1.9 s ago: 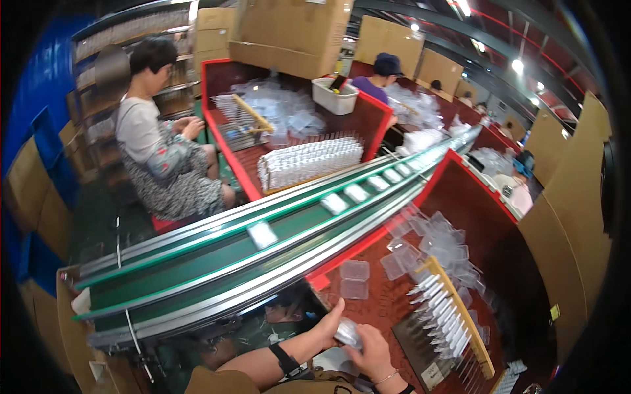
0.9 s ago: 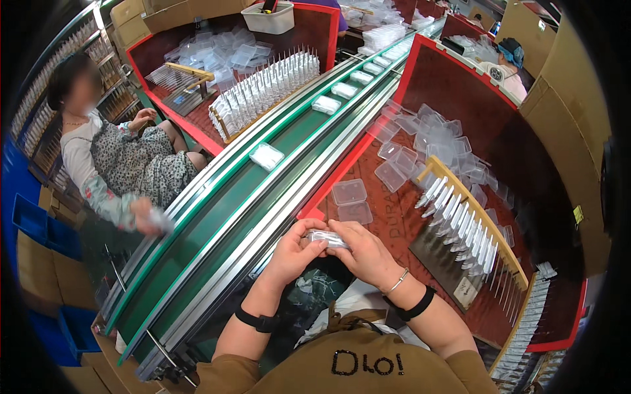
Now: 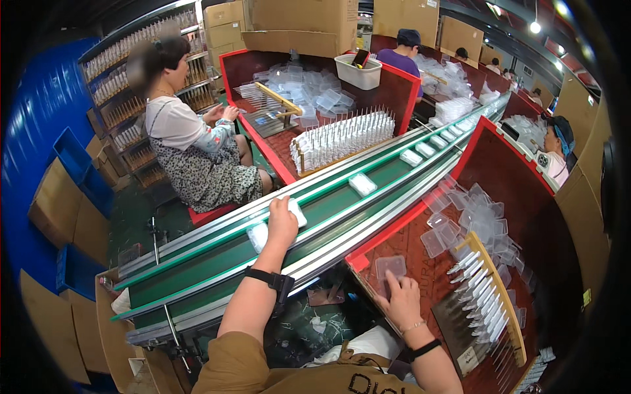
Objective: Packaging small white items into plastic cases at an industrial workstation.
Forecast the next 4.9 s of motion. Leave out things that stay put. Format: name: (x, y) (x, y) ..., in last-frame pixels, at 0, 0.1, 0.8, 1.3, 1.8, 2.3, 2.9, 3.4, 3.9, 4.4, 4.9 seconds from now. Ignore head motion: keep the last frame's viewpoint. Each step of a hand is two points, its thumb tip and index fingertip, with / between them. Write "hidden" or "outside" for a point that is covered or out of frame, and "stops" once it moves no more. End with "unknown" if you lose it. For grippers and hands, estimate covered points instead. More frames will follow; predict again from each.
clear plastic case of white picks: (295, 212) (309, 217) (483, 148) stops
clear hinged plastic case: (391, 275) (391, 286) (435, 335) (444, 341) (450, 351) (444, 342) (444, 339) (401, 317) (353, 275) (319, 234) (327, 235)
bunch of white picks: hidden hidden (483, 334) (479, 336) (445, 362) (426, 349) hidden hidden hidden hidden hidden
bunch of white picks: hidden hidden hidden (492, 321) (492, 321) (492, 321) (440, 353) hidden hidden hidden hidden
left hand: (289, 213)/(288, 198) (302, 217)/(299, 203) (418, 339)/(423, 329) (430, 333)/(432, 336) (440, 333)/(446, 349) (437, 339)/(436, 337) (429, 327)/(428, 334) (380, 292)/(393, 306) (322, 247)/(347, 269) (282, 212)/(311, 227) (291, 214)/(316, 231)
right hand: (378, 299)/(390, 274) (380, 311)/(389, 288) (449, 357)/(462, 351) (472, 343)/(482, 332) (436, 370)/(458, 354) (478, 334)/(494, 327) (433, 360)/(446, 350) (399, 313)/(419, 293) (435, 194)/(417, 197) (407, 186)/(388, 195) (405, 192)/(386, 199)

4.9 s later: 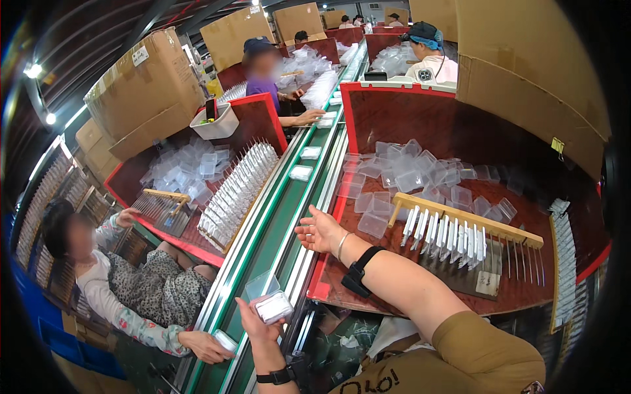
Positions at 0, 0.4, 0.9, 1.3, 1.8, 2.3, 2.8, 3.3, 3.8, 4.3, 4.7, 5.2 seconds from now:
clear hinged plastic case: (269, 299) (270, 299) (299, 299) (327, 324) (359, 327) (370, 317) (237, 306) (246, 302) (310, 202) stops
clear hinged plastic case: hidden hidden hidden hidden hidden hidden hidden (372, 271) (416, 295) (442, 297) (451, 291) (438, 290)
bunch of white picks: hidden hidden hidden hidden hidden hidden hidden hidden (470, 253) (471, 261) (453, 300) (436, 301)
left hand: (233, 300)/(263, 297) (234, 297)/(266, 295) (257, 293)/(290, 292) (307, 303)/(329, 305) (340, 317)/(344, 307) (357, 311)/(355, 302) (230, 309)/(218, 296) (248, 304)/(228, 296) (408, 312)/(406, 297) (424, 294)/(431, 296) (432, 282)/(446, 289) (432, 291)/(428, 288)
right hand: (310, 206)/(300, 222) (312, 205)/(302, 221) (313, 243)/(310, 263) (331, 326)/(326, 314) (363, 327)/(358, 309) (372, 318)/(368, 303) (349, 256)/(360, 226) (363, 288)/(366, 264) (455, 290)/(471, 270) (463, 273)/(469, 257) (450, 302)/(455, 282) (465, 268)/(473, 251)

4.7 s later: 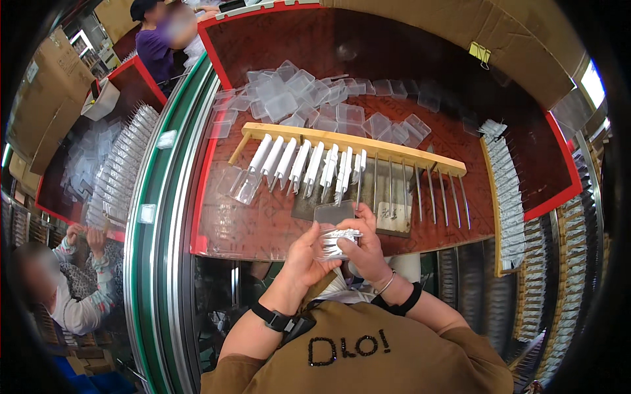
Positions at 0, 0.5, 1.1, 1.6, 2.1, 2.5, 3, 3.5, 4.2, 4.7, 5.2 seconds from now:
clear hinged plastic case: (335, 232) (321, 229) (307, 223) (299, 239) (217, 268) (209, 265) (195, 265) (147, 262) (142, 231) stops
clear hinged plastic case: (239, 184) (239, 184) (239, 184) (239, 184) (239, 184) (239, 184) (239, 184) (235, 183) (289, 220) (307, 229) (319, 233)
bunch of white picks: (339, 243) (326, 242) (314, 236) hidden hidden hidden hidden hidden hidden hidden hidden
bunch of white picks: (360, 163) (360, 163) (351, 238) (305, 251) hidden hidden hidden hidden hidden hidden hidden
bunch of white picks: hidden hidden hidden hidden hidden hidden hidden hidden (343, 181) (342, 179) (335, 229)
left hand: (314, 221)/(335, 227) (320, 230)/(316, 226) (294, 221)/(304, 224) (293, 230)/(304, 233) (225, 242)/(251, 244) (227, 256)/(236, 248) (229, 264)/(227, 251) (154, 265)/(143, 256) (182, 238)/(181, 236) (291, 229)/(301, 228) (301, 226)/(322, 228)
right hand: (336, 246)/(342, 220) (355, 201)/(367, 179) (349, 254)/(350, 227) (318, 254)/(314, 233) (258, 273)/(248, 247) (247, 267)/(238, 248) (241, 268)/(233, 251) (235, 219)/(232, 196) (303, 251)/(306, 248) (335, 194)/(348, 175) (326, 248)/(335, 214)

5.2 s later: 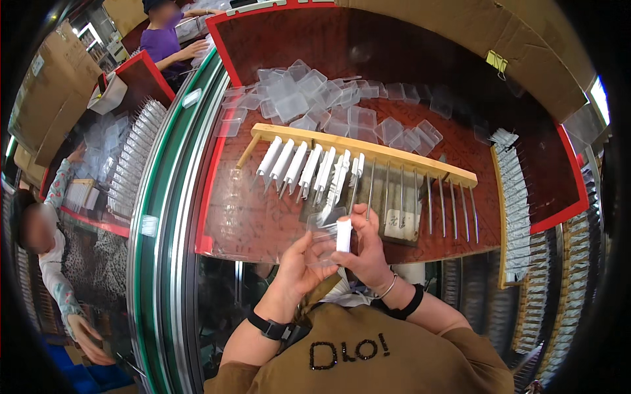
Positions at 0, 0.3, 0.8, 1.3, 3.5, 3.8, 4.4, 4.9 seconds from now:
clear hinged plastic case: (326, 237) (321, 237) (303, 239) (305, 241) (157, 193) stops
bunch of empty clear cases: (290, 96) (290, 96) (290, 96) (290, 96) (290, 96) (289, 106) (270, 140) (254, 169)
wooden rack with metal prongs: (367, 151) (367, 151) (367, 151) (367, 151) (371, 159) (400, 187) (396, 182) (398, 161)
bunch of white picks: (343, 236) (323, 254) (308, 253) hidden hidden hidden hidden hidden
bunch of white picks: (358, 165) (358, 165) (360, 173) (302, 256) hidden hidden hidden hidden
left hand: (309, 231)/(330, 234) (302, 227)/(327, 228) (302, 239)/(304, 235) (285, 234)/(305, 235) (198, 169)/(173, 154) (300, 114)/(283, 89) (292, 162)/(289, 146) (239, 182)/(217, 175)
right hand: (332, 255)/(344, 221) (324, 271)/(333, 231) (355, 182)/(360, 170) (305, 270)/(302, 243) (429, 203)/(433, 193) (431, 167)/(438, 158) (442, 184)/(452, 174) (424, 238)/(438, 214)

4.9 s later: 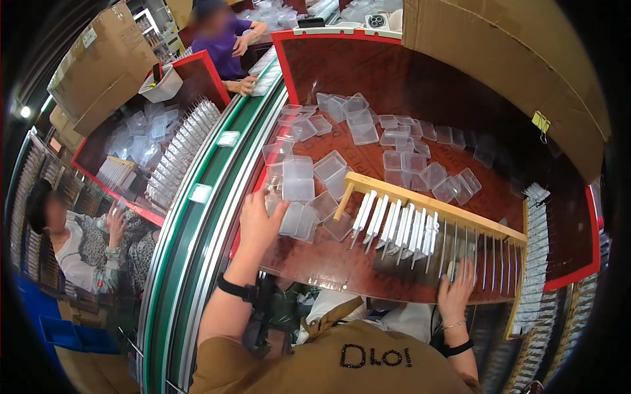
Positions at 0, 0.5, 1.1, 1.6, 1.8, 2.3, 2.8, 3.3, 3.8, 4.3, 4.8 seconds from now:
clear hinged plastic case: (275, 205) (266, 212) (355, 277) (389, 277) (391, 278) (395, 278) (381, 274) (375, 272) (364, 275) (331, 276) (299, 281)
bunch of white picks: hidden hidden (420, 240) (421, 244) (424, 249) (392, 291) (373, 285) (371, 281) hidden hidden hidden
bunch of white picks: hidden hidden hidden (428, 222) (428, 222) (428, 222) (427, 227) (423, 267) (359, 288) hidden hidden
left hand: (288, 203)/(266, 191) (285, 218)/(257, 205) (355, 290)/(349, 271) (377, 267)/(381, 270) (378, 269)/(387, 271) (378, 264)/(395, 272) (362, 262)/(378, 270) (357, 259)/(371, 268) (353, 263)/(364, 269) (306, 256)/(334, 263) (291, 267)/(297, 264)
right hand: (447, 281)/(464, 260) (378, 299)/(379, 286) (409, 257)/(423, 238) (413, 261)/(423, 238) (414, 264)/(423, 242) (385, 306)/(399, 280) (418, 239)/(427, 219) (420, 276)/(422, 263) (367, 289)/(372, 283) (352, 268)/(365, 252) (302, 301)/(320, 264)

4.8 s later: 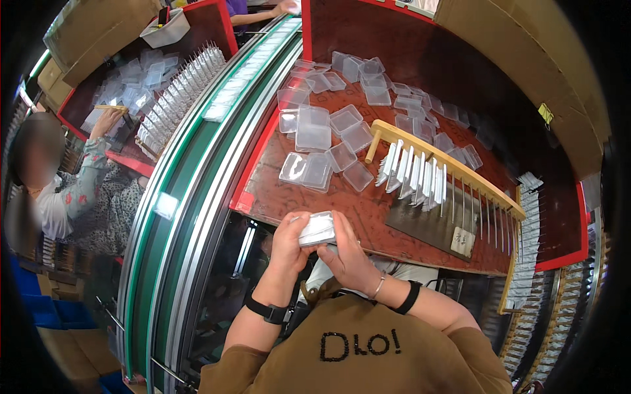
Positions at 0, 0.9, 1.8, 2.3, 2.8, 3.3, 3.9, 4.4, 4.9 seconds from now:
clear hinged plastic case: (317, 229) (310, 230) (163, 224) stops
clear hinged plastic case: (349, 166) (349, 166) (354, 177) (354, 230) (375, 223) (399, 233) (380, 235) (383, 231) (354, 228)
bunch of white picks: hidden hidden hidden (431, 193) (430, 201) (407, 245) (375, 248) (376, 243) hidden
bunch of white picks: hidden hidden hidden hidden (435, 175) (435, 175) (434, 185) (413, 245) hidden
left hand: (303, 216)/(308, 214) (304, 233)/(305, 218) (157, 231)/(149, 219) (340, 224)/(336, 213) (364, 236)/(365, 217) (381, 220)/(398, 229) (367, 223)/(379, 229) (365, 220)/(376, 228) (326, 210)/(349, 223)
right hand: (317, 253)/(336, 214) (319, 238)/(318, 222) (354, 204)/(349, 189) (374, 263)/(365, 255) (421, 214)/(425, 194) (395, 258)/(412, 232) (422, 194)/(426, 177) (400, 261)/(412, 235) (364, 220)/(374, 199)

